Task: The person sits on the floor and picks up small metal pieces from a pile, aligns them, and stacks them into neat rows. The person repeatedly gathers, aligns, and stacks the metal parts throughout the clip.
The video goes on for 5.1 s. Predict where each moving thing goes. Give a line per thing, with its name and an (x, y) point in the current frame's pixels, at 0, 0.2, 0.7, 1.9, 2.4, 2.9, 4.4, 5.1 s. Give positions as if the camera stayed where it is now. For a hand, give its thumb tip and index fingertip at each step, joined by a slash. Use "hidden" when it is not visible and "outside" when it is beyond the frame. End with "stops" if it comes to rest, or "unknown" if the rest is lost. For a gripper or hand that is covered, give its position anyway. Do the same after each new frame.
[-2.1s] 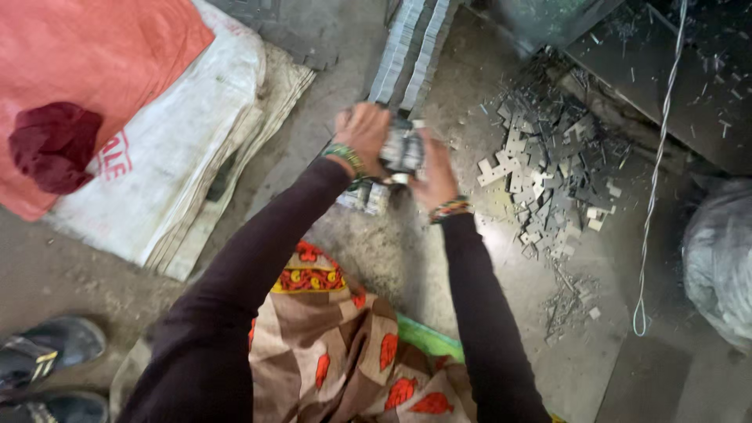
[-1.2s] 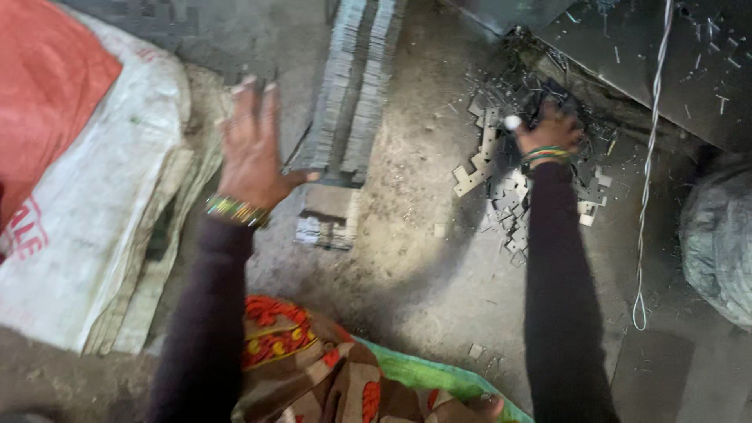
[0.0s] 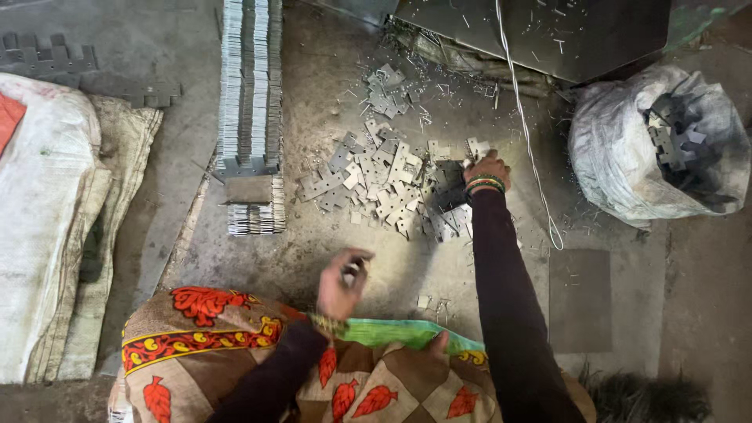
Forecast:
bunch of notched metal plates: hidden hidden hidden (333, 259) (334, 265) (346, 291) (335, 266) (340, 282)
left hand: (363, 270)/(368, 257) (353, 245)/(354, 238) (332, 255)/(333, 247) (335, 242)/(349, 245) (335, 244)/(349, 252) (336, 254)/(366, 273) (333, 243)/(346, 249) (334, 248)/(359, 269)
right hand: (471, 166)/(497, 152) (459, 186)/(479, 170) (399, 222)/(402, 200) (420, 246)/(420, 232) (404, 248)/(410, 234) (392, 282)/(387, 255) (388, 271)/(403, 257) (414, 263)/(416, 254)

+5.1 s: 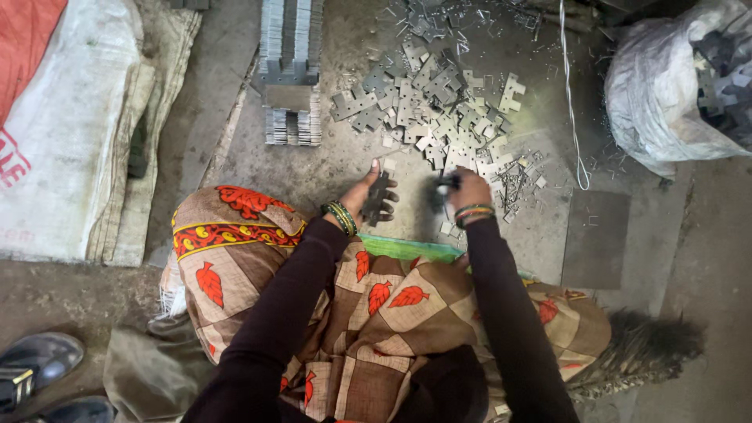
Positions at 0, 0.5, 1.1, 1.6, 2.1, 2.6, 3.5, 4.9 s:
single notched metal plate: hidden hidden hidden (443, 155) (445, 159) (389, 197) hidden hidden
left hand: (374, 162)/(395, 188) (384, 171)/(388, 187) (350, 158)/(389, 167) (371, 157)/(399, 176) (379, 159)/(405, 183) (389, 167)/(414, 188) (371, 157)/(393, 164) (367, 159)/(394, 168)
right hand: (447, 189)/(450, 180) (455, 187)/(462, 162) (430, 200)/(453, 185) (466, 156)/(467, 149) (460, 173)/(465, 167) (506, 166)/(521, 150) (442, 173)/(448, 171) (476, 188)/(486, 166)

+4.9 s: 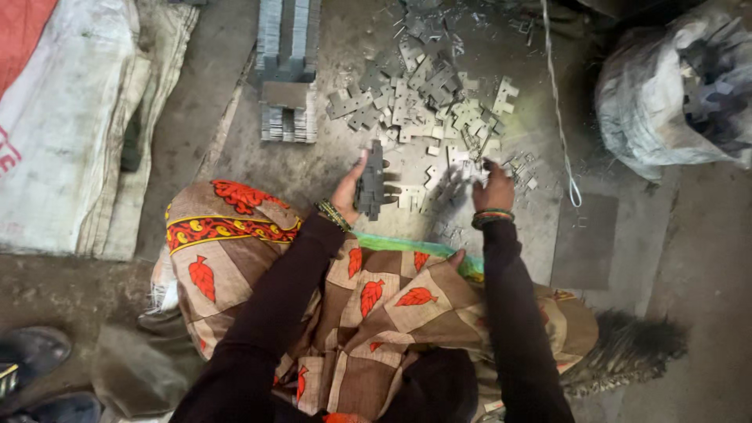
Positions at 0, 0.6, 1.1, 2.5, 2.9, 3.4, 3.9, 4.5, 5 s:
bunch of notched metal plates: (371, 182) (372, 189) (374, 189) (380, 185) (375, 171) (365, 169) (359, 167) (349, 148) (378, 171)
left hand: (361, 155)/(388, 165) (369, 157)/(388, 169) (369, 157)/(390, 173) (370, 156)/(396, 168) (382, 161)/(387, 163) (370, 149)/(378, 152) (357, 138)/(376, 147) (357, 135)/(356, 130) (379, 148)/(387, 158)
right hand: (468, 187)/(478, 166) (429, 193)/(432, 178) (457, 197)/(446, 179) (462, 165)/(469, 143) (429, 164)/(433, 155) (448, 130)/(455, 107) (417, 155)/(418, 133) (398, 148)/(384, 118) (417, 128)/(415, 118)

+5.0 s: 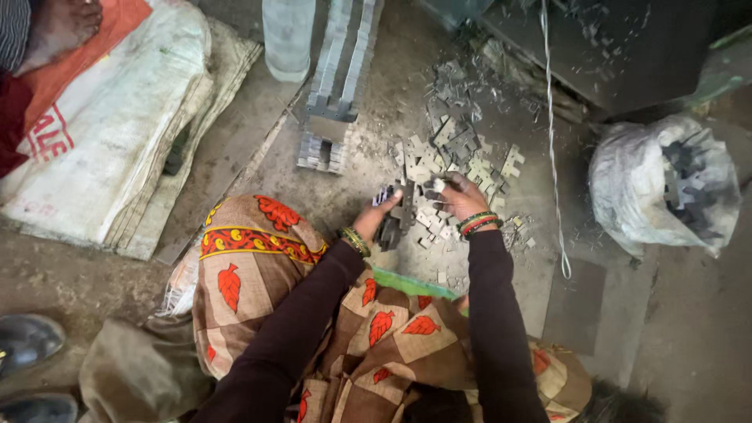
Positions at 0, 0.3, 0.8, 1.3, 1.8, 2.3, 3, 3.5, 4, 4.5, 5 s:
bunch of notched metal plates: (392, 214) (393, 210) (389, 208) (389, 198) (369, 193) (374, 195) (390, 201) (403, 221) (408, 230) (398, 221) (383, 208)
left hand: (398, 194)/(400, 204) (398, 191)/(400, 201) (383, 175)/(405, 186) (374, 170)/(401, 181) (369, 172)/(373, 174) (379, 175)/(383, 176) (387, 184)/(405, 190) (399, 196)/(417, 208) (409, 201)/(429, 211) (400, 200)/(410, 207) (385, 191)/(390, 192)
right hand: (434, 181)/(433, 173) (425, 180)/(424, 173) (440, 211)/(441, 184) (419, 158)/(424, 151) (419, 180)/(419, 174) (443, 173)/(441, 162) (455, 213)/(461, 188) (440, 220)/(450, 204) (526, 212)/(523, 210) (457, 232)/(469, 228) (445, 209)/(455, 201)

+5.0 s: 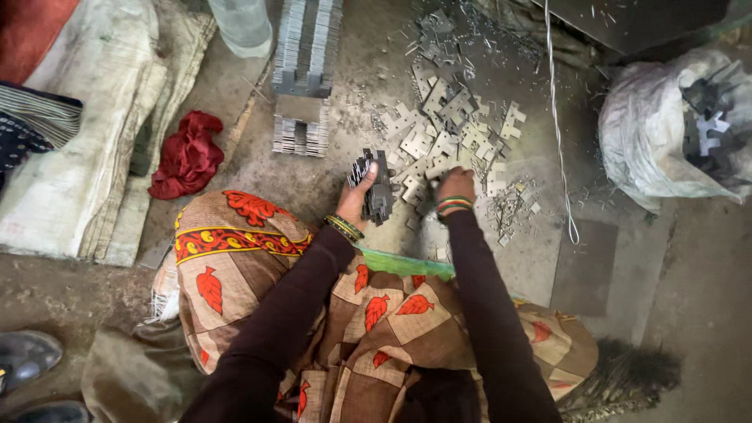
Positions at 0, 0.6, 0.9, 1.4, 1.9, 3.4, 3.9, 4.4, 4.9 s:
single notched metal plate: hidden hidden hidden hidden hidden (428, 203) (428, 203) (428, 203) (427, 219)
left hand: (373, 167)/(380, 167) (374, 161)/(387, 163) (360, 155)/(385, 155) (366, 154)/(386, 157) (357, 156)/(385, 151) (374, 164)/(386, 165) (370, 160)/(383, 160) (374, 161)/(383, 160) (375, 168)/(401, 169)
right hand: (443, 179)/(454, 170) (421, 188)/(432, 175) (429, 185)/(433, 174) (427, 183)/(428, 162) (487, 172)/(489, 160) (444, 200)/(469, 187) (492, 204)/(502, 196) (447, 205)/(465, 205) (430, 220)/(448, 214)

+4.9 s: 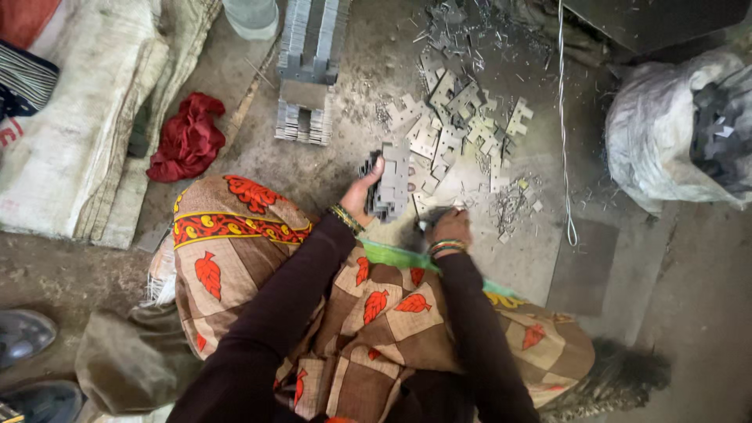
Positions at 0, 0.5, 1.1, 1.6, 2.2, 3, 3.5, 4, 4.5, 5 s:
bunch of notched metal plates: (388, 181) (388, 188) (382, 168) (376, 164) (378, 159) (368, 152) (368, 150) (371, 149) (363, 159) (358, 162)
single notched metal plate: (428, 211) (417, 174) hidden hidden hidden hidden hidden hidden hidden hidden
single notched metal plate: hidden hidden hidden (399, 120) (399, 120) (399, 120) (399, 120) (413, 122) (466, 195) (494, 206)
left hand: (376, 158)/(403, 160) (384, 160)/(403, 164) (380, 153)/(386, 146) (345, 138)/(382, 134) (366, 146)/(377, 140) (347, 141)/(360, 129) (344, 138)/(368, 131) (340, 139)/(368, 132) (324, 143)/(358, 129) (315, 148)/(353, 134)
right hand: (430, 213)/(449, 207) (451, 151)/(454, 140) (467, 142)/(469, 136) (436, 181)/(428, 155) (462, 147)/(467, 141) (413, 160)/(420, 149) (449, 135)/(453, 127) (415, 136)/(431, 119) (467, 200)/(484, 201) (501, 203)/(504, 204)

